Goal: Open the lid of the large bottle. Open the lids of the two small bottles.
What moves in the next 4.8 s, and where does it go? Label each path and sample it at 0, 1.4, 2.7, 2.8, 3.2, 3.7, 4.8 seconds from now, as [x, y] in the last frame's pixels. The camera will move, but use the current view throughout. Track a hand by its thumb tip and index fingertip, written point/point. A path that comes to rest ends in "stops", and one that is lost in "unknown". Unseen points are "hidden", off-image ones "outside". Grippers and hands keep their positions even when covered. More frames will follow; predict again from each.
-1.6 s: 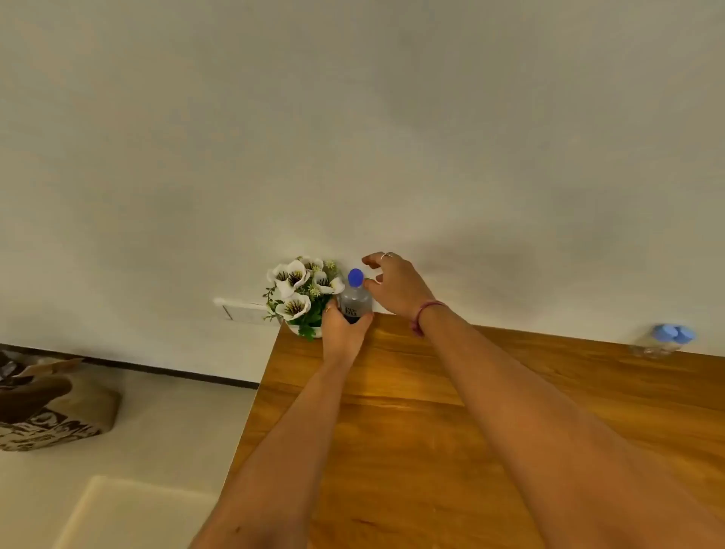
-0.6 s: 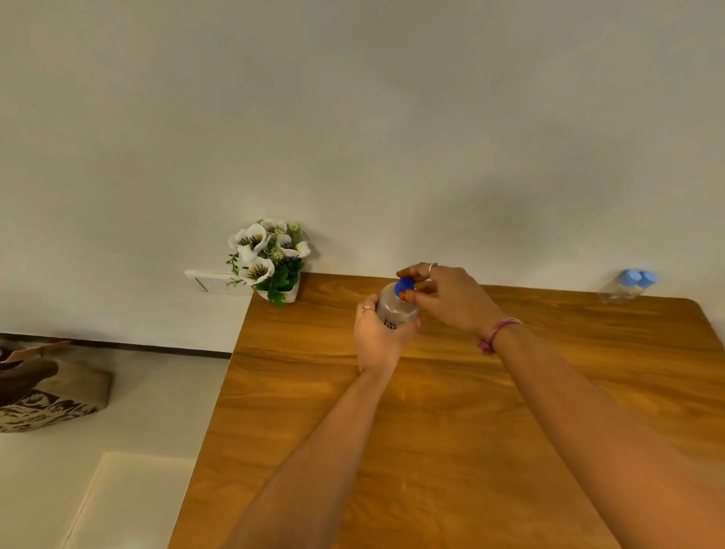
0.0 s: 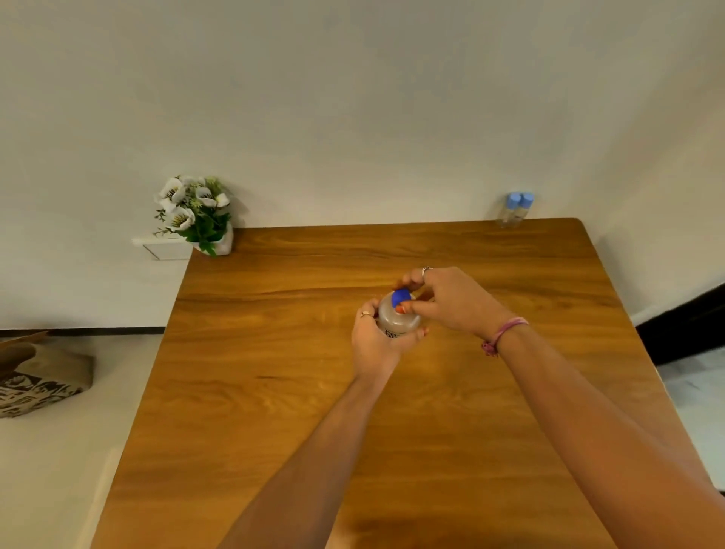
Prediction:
large clear plastic bottle: [398, 316] [402, 344] stops
dark blue bottle cap: [401, 299] [405, 327] [402, 325] [401, 324] [406, 321] [447, 355] [434, 360]
left hand: [428, 331]/[391, 306] [418, 355]/[391, 320] [420, 356]/[391, 317] [422, 357]/[392, 318] [421, 356]/[392, 317] [365, 360]/[359, 320] [416, 235]/[417, 222]
right hand: [398, 306]/[392, 287] [395, 339]/[398, 308] [394, 326]/[400, 313] [392, 324]/[408, 310] [395, 330]/[411, 324] [439, 363]/[451, 341] [516, 201]/[527, 186]

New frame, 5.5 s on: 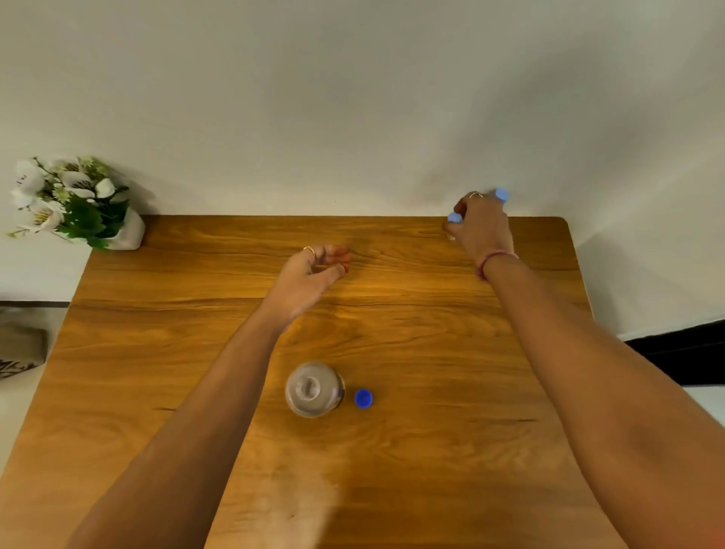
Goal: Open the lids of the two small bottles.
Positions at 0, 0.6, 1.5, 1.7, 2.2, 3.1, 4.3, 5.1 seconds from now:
small clear travel bottle: [452, 232] [254, 287] [136, 415] [117, 423] [142, 424] [253, 441] [282, 454] [282, 454]
light blue small cap: [454, 218] [268, 264] [96, 425] [72, 430] [111, 427] [296, 453] [319, 456] [319, 456]
small clear travel bottle: [483, 223] [483, 223] [483, 223] [483, 223] [483, 223] [483, 223] [483, 223] [495, 214]
left hand: [344, 267]/[348, 249] [260, 308]/[241, 258] [136, 458]/[135, 391] [124, 462]/[119, 400] [151, 459]/[147, 401] [262, 466]/[253, 427] [237, 444]/[254, 392] [363, 256]/[365, 227]
right hand: [448, 220]/[459, 210] [256, 260]/[265, 241] [43, 445]/[92, 351] [33, 466]/[70, 353] [65, 456]/[92, 364] [283, 462]/[302, 431] [368, 457]/[371, 418] [488, 216]/[504, 186]

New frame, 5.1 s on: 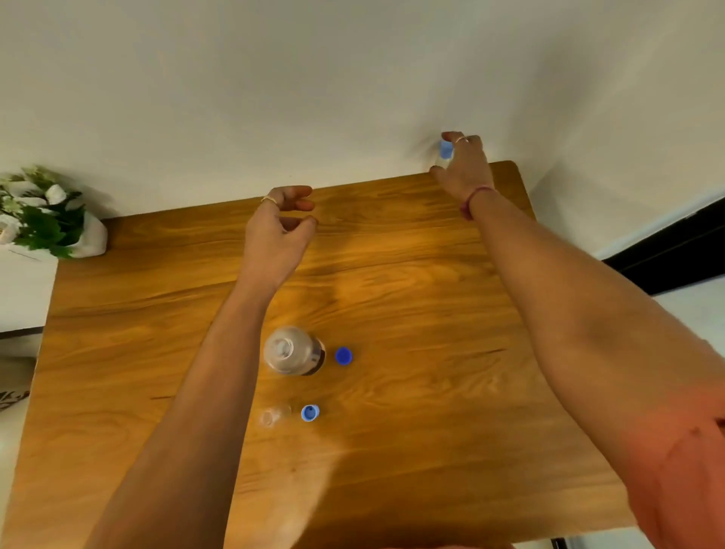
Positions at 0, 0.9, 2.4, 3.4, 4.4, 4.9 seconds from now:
small clear travel bottle: [442, 164] [259, 204] [46, 369] [326, 424] [346, 410] [346, 412]
light blue small cap: [445, 148] [266, 181] outside [355, 375] [377, 412] [376, 410]
left hand: [313, 217]/[310, 189] [279, 226]/[252, 186] [103, 390]/[86, 325] [351, 435]/[329, 391] [362, 415]/[337, 388] [349, 432]/[324, 392]
right hand: [435, 166]/[446, 135] [269, 158]/[272, 154] outside/[32, 314] [356, 378]/[363, 338] [378, 418]/[378, 386] [398, 399]/[378, 372]

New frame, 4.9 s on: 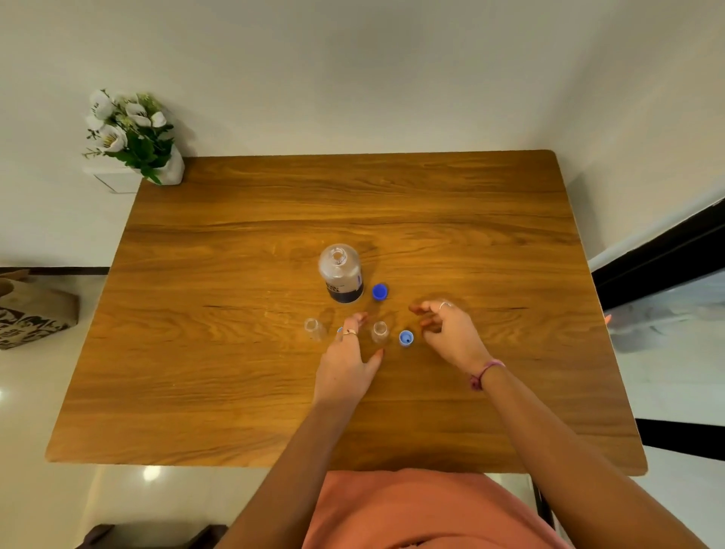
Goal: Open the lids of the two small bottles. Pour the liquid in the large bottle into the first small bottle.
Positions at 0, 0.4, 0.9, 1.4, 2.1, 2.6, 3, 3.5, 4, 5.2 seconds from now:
large clear plastic bottle: [342, 273] [342, 273] [344, 270] [345, 243] [346, 136] [347, 3] outside outside outside outside
small clear travel bottle: [315, 329] [315, 329] [314, 326] [305, 287] [278, 156] [245, 66] [248, 37] [249, 18] [263, 22] [273, 34]
left hand: [382, 346]/[363, 309] [316, 326]/[294, 318] [325, 333]/[306, 306] [316, 296]/[302, 276] [296, 165]/[269, 137] [274, 81]/[239, 41] [281, 50]/[246, 9] [288, 35]/outside [304, 42]/outside [311, 47]/[265, 1]
right hand: [427, 329]/[412, 305] [365, 290]/[379, 243] [325, 295]/[353, 243] [318, 258]/[352, 221] [313, 166]/[347, 91] [324, 60]/outside [338, 19]/outside outside outside outside

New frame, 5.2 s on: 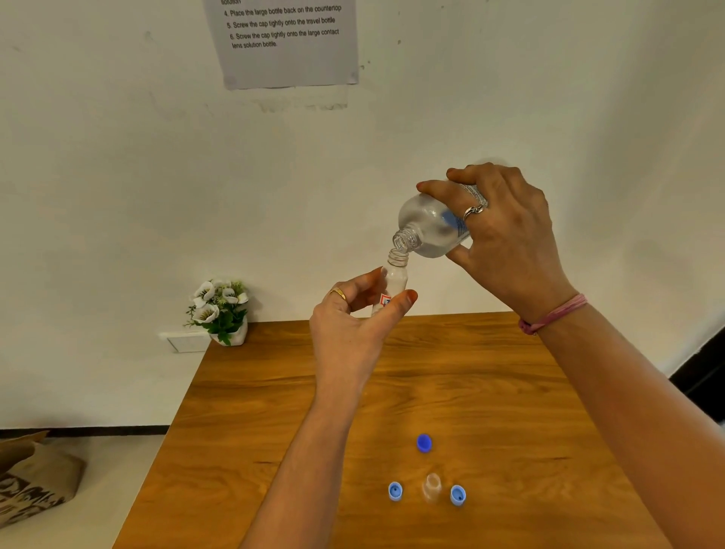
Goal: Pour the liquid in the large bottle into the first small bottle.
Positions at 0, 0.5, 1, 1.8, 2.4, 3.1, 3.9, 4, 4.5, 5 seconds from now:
large clear plastic bottle: [443, 217] [440, 213] [438, 212] [436, 212] [438, 213] [429, 214] [424, 211] stops
small clear travel bottle: [392, 282] [387, 279] [388, 278] [384, 278] [384, 279] [375, 280] [370, 277] stops
left hand: [412, 287]/[384, 266] [407, 287]/[380, 266] [407, 285]/[380, 264] [405, 285]/[378, 264] [404, 287]/[377, 265] [395, 288]/[368, 267] [390, 283]/[363, 263] stops
right hand: [433, 234]/[433, 181] [431, 229]/[430, 176] [430, 229]/[427, 175] [428, 232]/[425, 177] [429, 229]/[426, 177] [422, 232]/[418, 178] [417, 229]/[413, 175] stops

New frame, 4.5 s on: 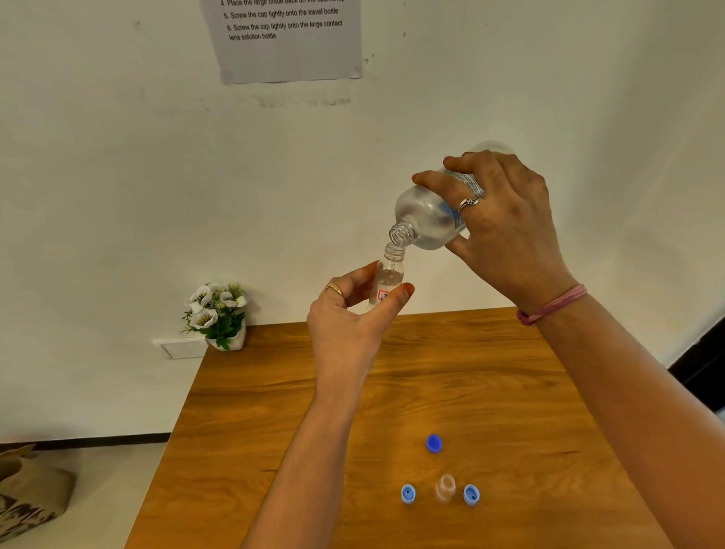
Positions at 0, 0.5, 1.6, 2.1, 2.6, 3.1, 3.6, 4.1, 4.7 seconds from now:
large clear plastic bottle: [441, 207] [439, 208] [442, 209] [443, 208] [444, 209] [446, 212] [449, 215] [446, 236] [443, 324]
small clear travel bottle: [389, 276] [387, 276] [391, 277] [392, 277] [393, 277] [395, 279] [399, 281] [401, 291] [375, 385]
left hand: [410, 282]/[382, 262] [407, 281]/[380, 261] [411, 283]/[384, 262] [413, 282]/[385, 263] [414, 283]/[386, 264] [417, 284]/[390, 263] [419, 287]/[392, 266] [423, 301]/[396, 279] [395, 397]/[370, 376]
right hand: [432, 229]/[429, 170] [431, 224]/[428, 171] [434, 229]/[431, 174] [435, 226]/[433, 172] [435, 227]/[434, 173] [437, 232]/[437, 178] [440, 232]/[438, 178] [445, 260]/[441, 203] [427, 352]/[439, 295]

